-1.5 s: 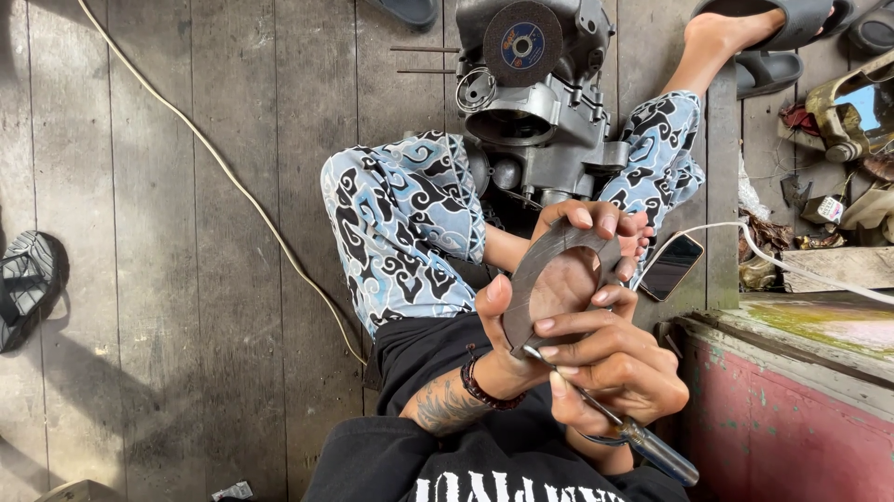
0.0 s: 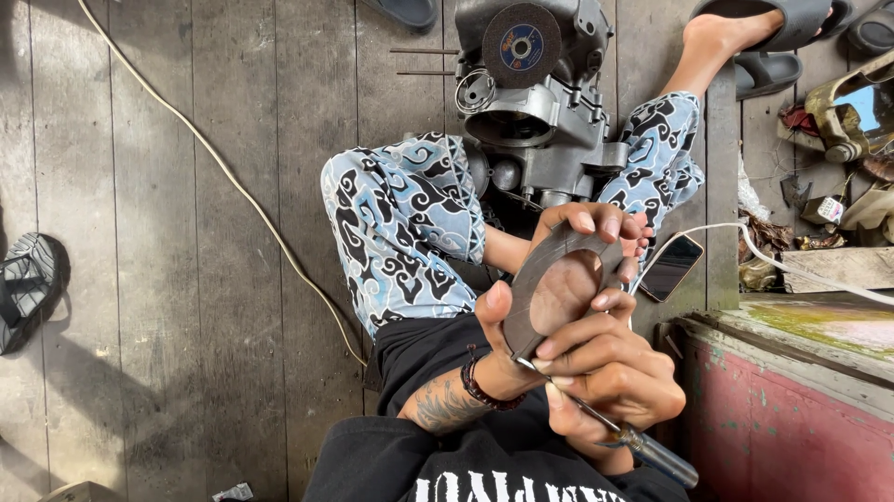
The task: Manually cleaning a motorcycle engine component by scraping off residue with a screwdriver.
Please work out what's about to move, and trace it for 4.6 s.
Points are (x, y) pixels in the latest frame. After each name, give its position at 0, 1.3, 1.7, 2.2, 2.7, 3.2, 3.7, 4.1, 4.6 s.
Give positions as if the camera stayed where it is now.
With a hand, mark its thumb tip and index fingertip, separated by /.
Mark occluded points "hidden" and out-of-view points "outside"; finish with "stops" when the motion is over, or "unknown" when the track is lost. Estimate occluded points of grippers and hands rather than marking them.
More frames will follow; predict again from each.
flat dark metal ring plate: (562, 290) (563, 297) (564, 294) (565, 295) (593, 285) (590, 284) (580, 270) (605, 282) (631, 283)
screwdriver with dark translucent handle: (617, 430) (626, 424) (626, 424) (636, 413) (728, 410) (696, 413) (691, 411) (691, 401) (719, 396)
left hand: (500, 291)/(584, 229) (501, 300)/(590, 243) (499, 295)/(592, 242) (512, 305)/(593, 236) (555, 210)/(665, 220) (544, 229)/(662, 215) (500, 234)/(626, 177) (540, 260)/(658, 207) (582, 234)/(707, 203)
right hand: (545, 387)/(574, 407) (563, 376)/(586, 390) (564, 376)/(589, 392) (574, 366)/(594, 377) (741, 385)/(743, 374) (679, 366)/(695, 361) (668, 362)/(685, 358) (666, 353)/(676, 350) (699, 348)/(710, 340)

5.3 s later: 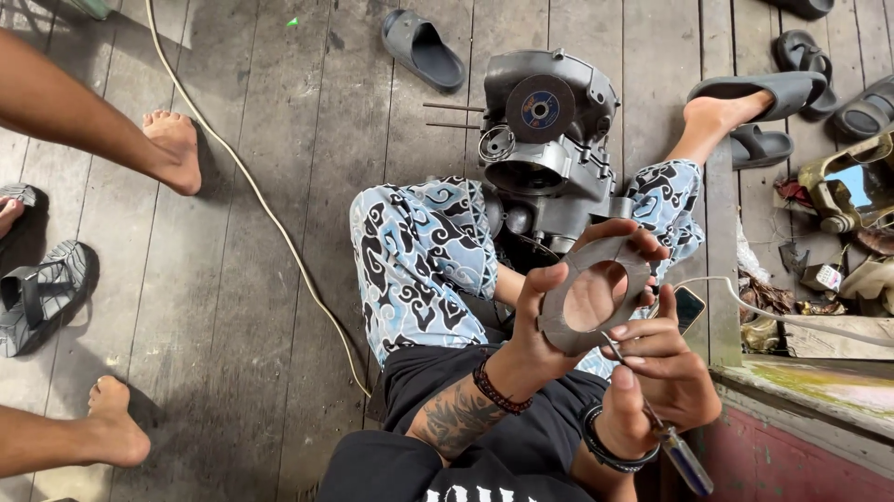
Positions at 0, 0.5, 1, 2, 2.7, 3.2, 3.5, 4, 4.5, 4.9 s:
flat dark metal ring plate: (594, 294) (587, 296) (584, 303) (579, 306) (579, 306) (575, 306) (578, 303) (580, 299) (579, 296) (572, 297)
screwdriver with dark translucent handle: (661, 425) (612, 426) (617, 428) (621, 432) (618, 434) (612, 435) (606, 432) (599, 436) (620, 421) (607, 422)
left hand: (557, 269)/(629, 228) (553, 283)/(620, 246) (554, 301)/(615, 256) (555, 303)/(609, 254) (551, 310)/(607, 256) (547, 307)/(604, 255) (551, 300)/(612, 250) (549, 285)/(611, 239) (548, 285)/(606, 233) (535, 291)/(595, 226)
right hand: (624, 369)/(640, 372) (563, 363)/(578, 370) (564, 379)/(576, 384) (567, 376)/(586, 387) (565, 386)/(585, 392) (558, 388)/(574, 391) (552, 385)/(562, 388) (553, 394)/(564, 375) (570, 375)/(590, 381) (557, 367)/(574, 380)

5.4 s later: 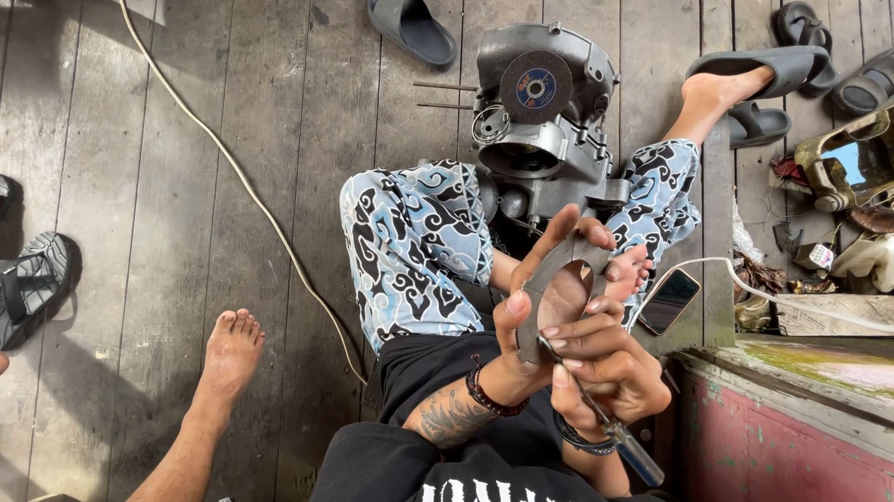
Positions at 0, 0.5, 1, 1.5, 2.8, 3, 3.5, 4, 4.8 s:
flat dark metal ring plate: (563, 297) (565, 297) (567, 296) (566, 300) (573, 285) (567, 278) (559, 267) (480, 303) (461, 299)
screwdriver with dark translucent handle: (608, 421) (612, 423) (610, 425) (618, 427) (609, 419) (588, 412) (662, 392) (615, 343) (571, 341)
left hand: (518, 298)/(574, 211) (520, 296)/(573, 208) (522, 301)/(574, 208) (531, 312)/(578, 215) (536, 289)/(589, 204) (526, 267)/(581, 187) (513, 210)/(598, 172) (422, 266)/(498, 228) (415, 272)/(483, 233)
right hand: (555, 361)/(578, 382) (559, 364)/(579, 378) (559, 369)/(577, 385) (561, 369)/(585, 383) (554, 365)/(575, 374) (527, 371)/(537, 373) (626, 332)/(640, 329) (593, 328)/(594, 320) (568, 331)/(545, 317)

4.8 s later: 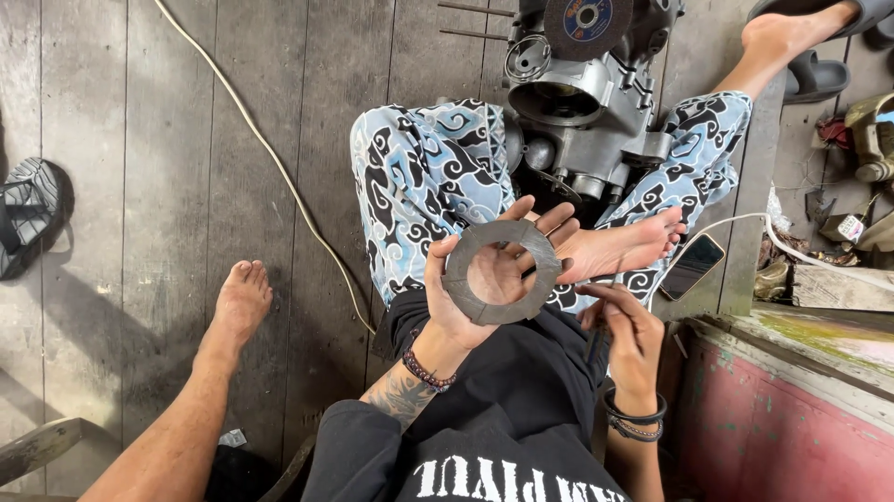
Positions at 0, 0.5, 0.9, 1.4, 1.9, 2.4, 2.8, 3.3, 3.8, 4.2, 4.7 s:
flat dark metal ring plate: (500, 272) (498, 275) (540, 288) (536, 289) (541, 292) (541, 295) (545, 300) (552, 314) (571, 332) (581, 345) (578, 354)
screwdriver with dark translucent handle: (610, 318) (578, 280) (653, 283) (649, 312) (652, 334) (650, 341) (635, 332) (616, 355) (630, 365) (634, 374) (631, 381)
left hand: (451, 239)/(529, 198) (440, 264)/(495, 221) (496, 292)/(560, 243) (469, 302)/(554, 222) (474, 311)/(553, 234) (473, 318)/(555, 238) (477, 326)/(555, 238) (491, 331)/(562, 260) (548, 381)/(591, 287) (554, 395)/(607, 304) (547, 408)/(598, 324)
right hand: (607, 307)/(584, 291) (546, 305)/(555, 275) (610, 292)/(609, 283) (640, 313)/(636, 304) (639, 326)/(634, 319) (627, 331)/(616, 335) (632, 325)/(623, 289) (581, 333)/(582, 311) (598, 327)/(602, 310) (598, 333)/(607, 320) (600, 336)/(604, 334)

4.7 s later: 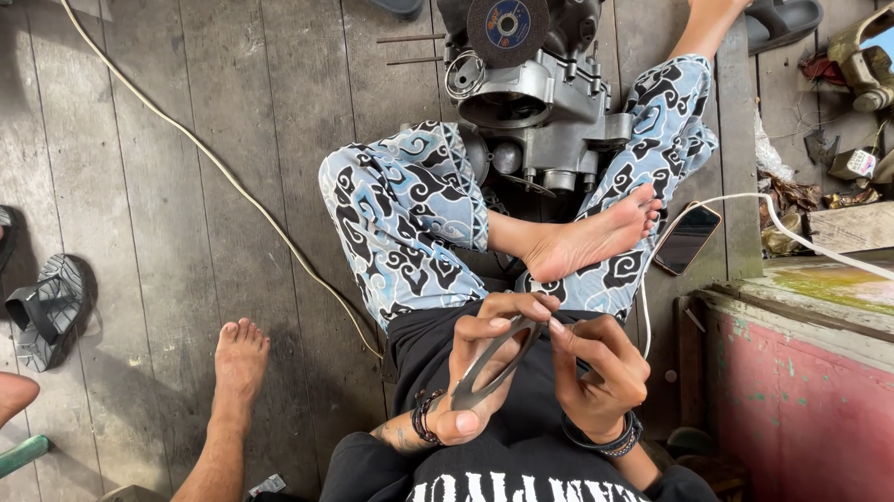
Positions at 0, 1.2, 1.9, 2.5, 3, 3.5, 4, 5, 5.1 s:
right hand: (555, 331)/(553, 330) (559, 326)/(557, 322) (558, 324)/(555, 322) (559, 326)/(555, 324) (560, 326)/(555, 322) (562, 324)/(557, 320) (563, 322)/(559, 319) (567, 318)/(562, 313) (557, 327)/(551, 323)

